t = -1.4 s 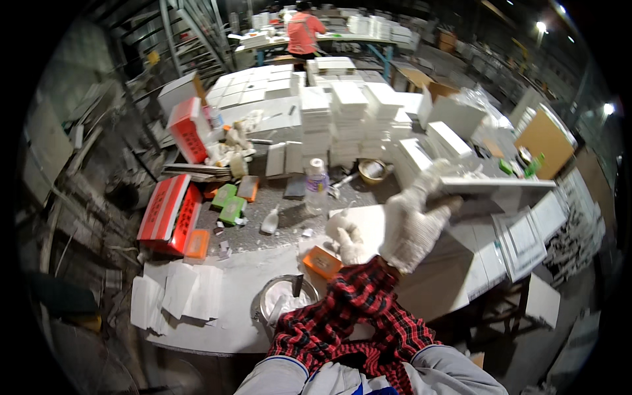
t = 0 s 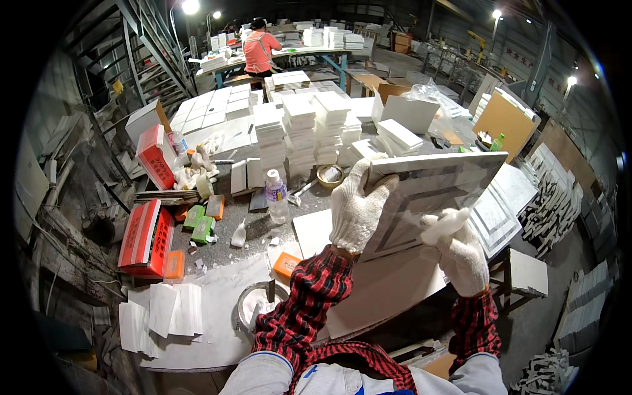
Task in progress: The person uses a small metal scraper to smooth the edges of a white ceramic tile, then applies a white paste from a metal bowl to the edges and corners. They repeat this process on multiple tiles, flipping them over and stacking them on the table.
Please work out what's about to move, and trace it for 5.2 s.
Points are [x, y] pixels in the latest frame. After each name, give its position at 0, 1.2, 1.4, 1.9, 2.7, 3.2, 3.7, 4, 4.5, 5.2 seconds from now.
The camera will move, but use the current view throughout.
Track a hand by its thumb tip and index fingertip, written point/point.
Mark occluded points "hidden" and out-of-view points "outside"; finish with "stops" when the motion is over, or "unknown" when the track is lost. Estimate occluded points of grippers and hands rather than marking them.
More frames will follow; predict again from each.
white marble tile with gray square inlay: [425, 202] [423, 200] [423, 200] [424, 201] [422, 203] [424, 189] [423, 186] [429, 184] [434, 187] [428, 199]
small white squeeze bottle: [446, 225] [419, 169] [418, 168] [419, 169] [416, 168] [457, 209] [303, 249] [249, 258] [241, 264] [237, 265]
left hand: [394, 180]/[383, 157] [395, 190]/[371, 148] [397, 190]/[371, 148] [397, 190]/[371, 149] [399, 191]/[371, 150] [398, 188]/[372, 147] [402, 188]/[371, 149] [410, 186]/[386, 147] [426, 184]/[401, 148] [414, 179]/[384, 144]
right hand: [444, 238]/[438, 214] [434, 161]/[426, 163] [435, 159]/[426, 160] [435, 159]/[428, 160] [432, 154]/[426, 159] [467, 217]/[451, 208] [317, 281]/[315, 271] [258, 263]/[257, 253] [247, 264]/[244, 253] [289, 288]/[280, 276]

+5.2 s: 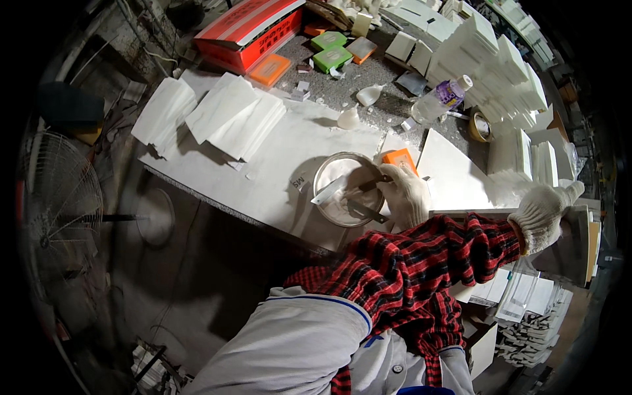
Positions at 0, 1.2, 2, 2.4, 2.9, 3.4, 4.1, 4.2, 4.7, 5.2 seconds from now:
small metal scraper blade: [365, 210] [361, 207] [463, 271] [555, 269] [585, 228] [586, 225] [585, 222] [581, 223] [516, 269] [532, 270]
left hand: [558, 226]/[573, 183] [555, 224]/[572, 186] [557, 216]/[571, 186] [557, 219]/[568, 186] [552, 220]/[565, 192] [554, 221]/[566, 193] [554, 222]/[566, 196] stops
right hand: [381, 186]/[383, 167] [373, 210]/[372, 203] [468, 283]/[465, 275] [553, 293]/[550, 281] [586, 252]/[583, 240] [588, 246]/[584, 234] [589, 245]/[585, 234] [590, 247]/[586, 235] [521, 290]/[517, 279] [404, 229]/[407, 220]

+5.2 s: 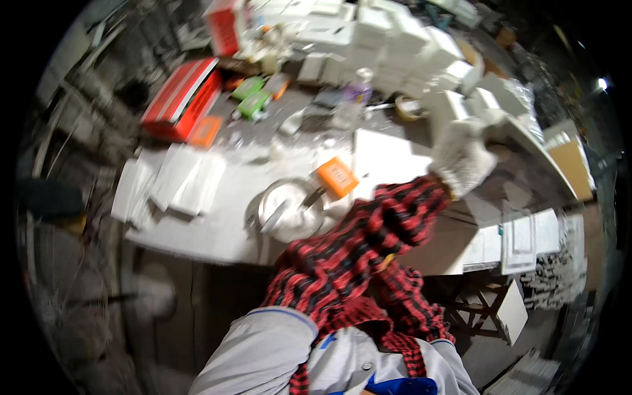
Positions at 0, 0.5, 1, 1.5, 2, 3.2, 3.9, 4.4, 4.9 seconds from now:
white marble tile with gray square inlay: [509, 180] [515, 194] [502, 192] [501, 194] [501, 197] [507, 195] [505, 190] [514, 175] [513, 175]
small metal scraper blade: [495, 213] [511, 206] hidden hidden hidden [514, 127] [511, 124] [526, 125] [545, 139]
left hand: [504, 153]/[500, 124] [494, 157]/[495, 118] [505, 161]/[519, 95] [490, 143]/[497, 100] [484, 172]/[480, 139] [492, 171]/[491, 160] [494, 173]/[494, 154] [494, 170]/[488, 158] [491, 175]/[490, 165]
right hand: [363, 228]/[363, 219] [525, 233]/[529, 221] [549, 132]/[550, 126] [549, 133]/[549, 127] [548, 134]/[549, 126] [528, 152]/[521, 139] [524, 148]/[521, 132] [538, 148]/[533, 136] [561, 163]/[557, 152]

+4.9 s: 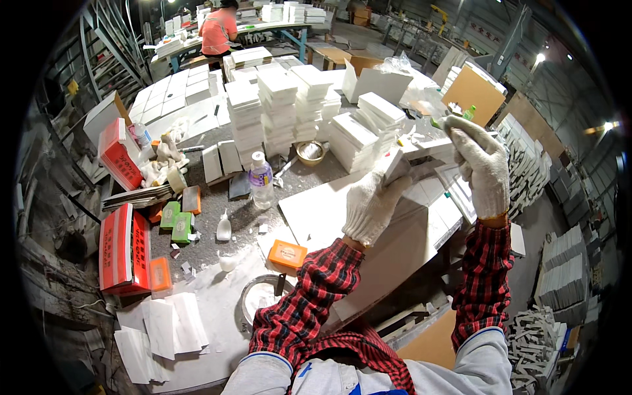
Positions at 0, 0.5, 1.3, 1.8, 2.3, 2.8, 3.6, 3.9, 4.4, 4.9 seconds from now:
white marble tile with gray square inlay: [423, 168] [425, 170] [392, 183] [403, 186] [412, 232] [396, 229] [390, 207] [382, 239] [371, 248] [366, 249]
small metal scraper blade: [434, 122] [489, 144] hidden hidden hidden hidden hidden hidden hidden hidden
left hand: [404, 182]/[399, 172] [397, 176]/[387, 163] [373, 201]/[360, 201] [380, 204]/[367, 202] [385, 221]/[362, 229] [355, 229]/[342, 244] [380, 268]/[374, 264] [388, 293]/[381, 293] [381, 299]/[376, 300] [380, 296]/[379, 293]
right hand: [459, 134]/[451, 123] [487, 162]/[483, 150] [450, 175]/[443, 173] [456, 171]/[449, 167] [460, 213]/[453, 212] [446, 196]/[442, 194] [403, 125]/[400, 124] [376, 155]/[374, 153] [348, 172]/[349, 170] [341, 174]/[342, 173]

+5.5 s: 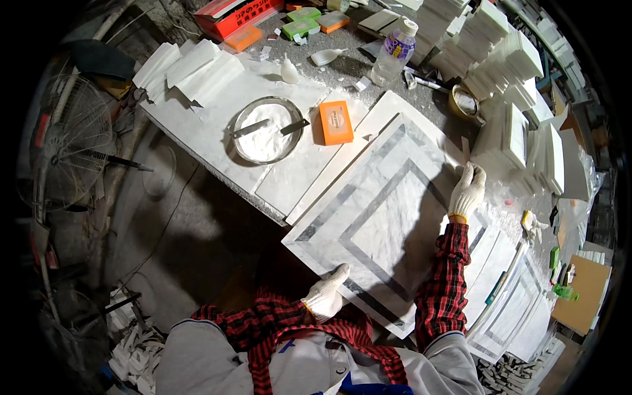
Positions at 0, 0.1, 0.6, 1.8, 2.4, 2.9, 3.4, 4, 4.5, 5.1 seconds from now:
white marble tile with gray square inlay: [393, 227] [389, 219] [409, 230] stops
small metal scraper blade: [466, 151] [463, 169] [439, 249] [237, 231] [296, 255] [317, 244] [314, 240] [314, 244] [300, 227] [294, 248]
left hand: [344, 267]/[351, 267] [343, 264]/[355, 267] [269, 228]/[279, 232] [231, 242]/[233, 238] [272, 221]/[296, 229] [287, 216]/[317, 220] [289, 218]/[318, 222] [285, 214]/[317, 222] [289, 213]/[320, 222] [285, 224]/[319, 228]
right hand: [470, 165]/[470, 166] [476, 169]/[474, 171] [441, 265]/[437, 262] [232, 245]/[232, 243] [287, 260]/[285, 251] [307, 242]/[310, 233] [303, 235]/[307, 229] [306, 241]/[305, 232] [295, 230]/[297, 221] [286, 258]/[289, 266]

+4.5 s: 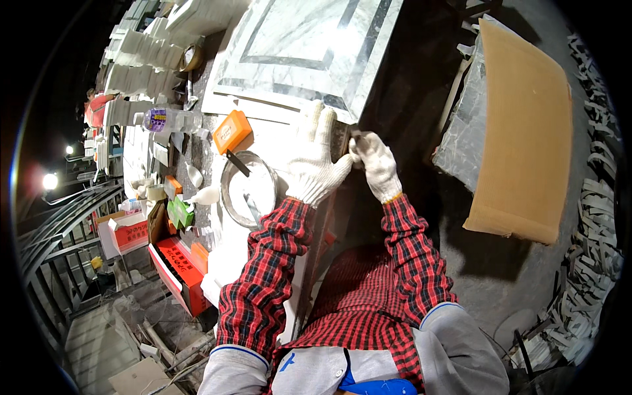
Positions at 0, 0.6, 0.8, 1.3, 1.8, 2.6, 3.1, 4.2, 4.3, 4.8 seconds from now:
small metal scraper blade: [357, 135] [364, 124] [355, 119] [389, 150] [389, 136] [388, 116] [353, 111] [367, 80] [367, 78] [418, 89]
left hand: [345, 153]/[328, 109] [353, 151]/[333, 107] [351, 149]/[333, 106] [357, 145]/[339, 102] [356, 143]/[338, 102] [348, 143]/[322, 105] [347, 148]/[316, 109] [347, 143]/[313, 108] [347, 145]/[313, 109] [350, 143]/[322, 102]
right hand: [361, 139]/[353, 142] [379, 127]/[391, 122] [376, 114]/[383, 112] [409, 149]/[414, 145] [380, 133]/[386, 135] [402, 125]/[400, 127] [368, 125]/[361, 106] [382, 96]/[370, 98] [382, 94]/[369, 96] [424, 103]/[414, 103]

